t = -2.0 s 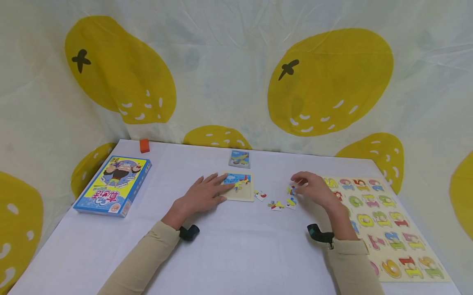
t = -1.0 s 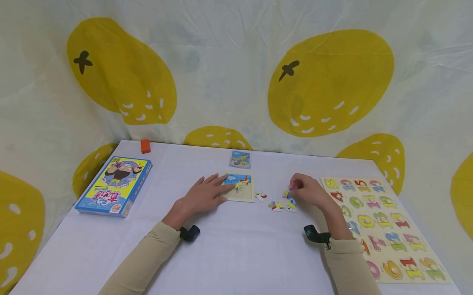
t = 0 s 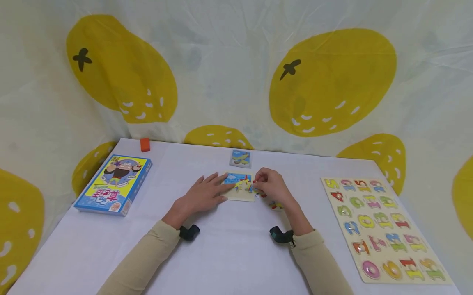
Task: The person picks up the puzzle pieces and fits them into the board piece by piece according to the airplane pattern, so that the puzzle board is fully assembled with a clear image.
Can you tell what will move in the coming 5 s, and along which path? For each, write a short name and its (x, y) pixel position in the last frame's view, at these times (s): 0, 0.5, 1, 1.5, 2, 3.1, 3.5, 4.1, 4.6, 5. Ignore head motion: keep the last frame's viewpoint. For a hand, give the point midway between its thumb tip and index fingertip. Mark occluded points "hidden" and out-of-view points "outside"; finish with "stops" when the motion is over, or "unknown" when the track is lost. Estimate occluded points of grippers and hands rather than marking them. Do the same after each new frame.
white puzzle piece with red airplane nose: (262, 196) hidden hidden hidden hidden (259, 195) (260, 195) (260, 195) (251, 191) (242, 193)
right hand: (260, 184) (253, 183) (254, 184) (252, 186) (252, 185) (264, 197) (266, 197) (266, 195) (258, 188) (246, 190)

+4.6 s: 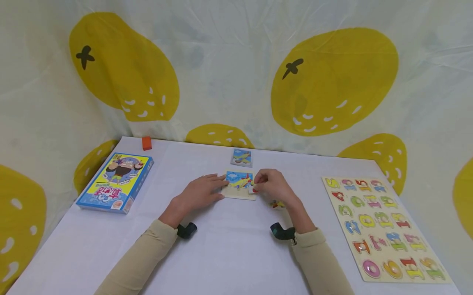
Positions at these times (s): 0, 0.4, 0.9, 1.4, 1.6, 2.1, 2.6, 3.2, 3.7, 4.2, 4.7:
white puzzle piece with red airplane nose: (253, 189) (243, 191) (233, 191) stops
yellow, red and blue puzzle piece: (277, 204) (277, 204) (277, 204) (277, 204) (277, 204) (277, 204) (277, 204) (276, 204) (275, 203) (265, 196) (248, 191)
right hand: (259, 187) (248, 188) (238, 188) (236, 189) (237, 190) (240, 190) (252, 189) (281, 204) (282, 205) (273, 197) (257, 189)

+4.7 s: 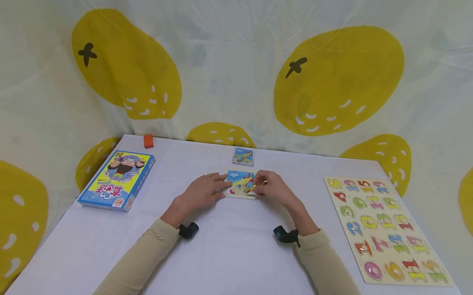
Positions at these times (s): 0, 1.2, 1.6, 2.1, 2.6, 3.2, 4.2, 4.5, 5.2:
yellow, red and blue puzzle piece: (250, 190) (238, 189) (239, 189) (241, 191) stops
white, yellow and blue corner puzzle piece: (294, 205) (294, 205) (294, 205) (294, 205) (294, 205) (294, 205) (291, 201) (287, 196) (270, 192)
right hand: (258, 188) (247, 189) (250, 190) (250, 191) (258, 189) (279, 191) (295, 203) (291, 200) (275, 191)

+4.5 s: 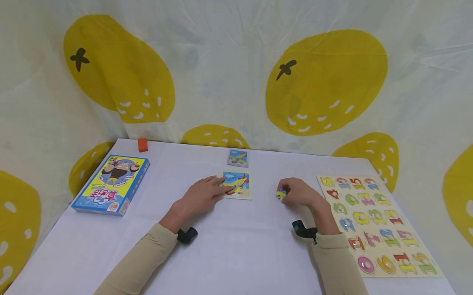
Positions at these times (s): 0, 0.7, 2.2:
white, yellow and blue corner puzzle piece: (282, 195) (265, 191) (243, 191)
right hand: (286, 199) (270, 190) (250, 191)

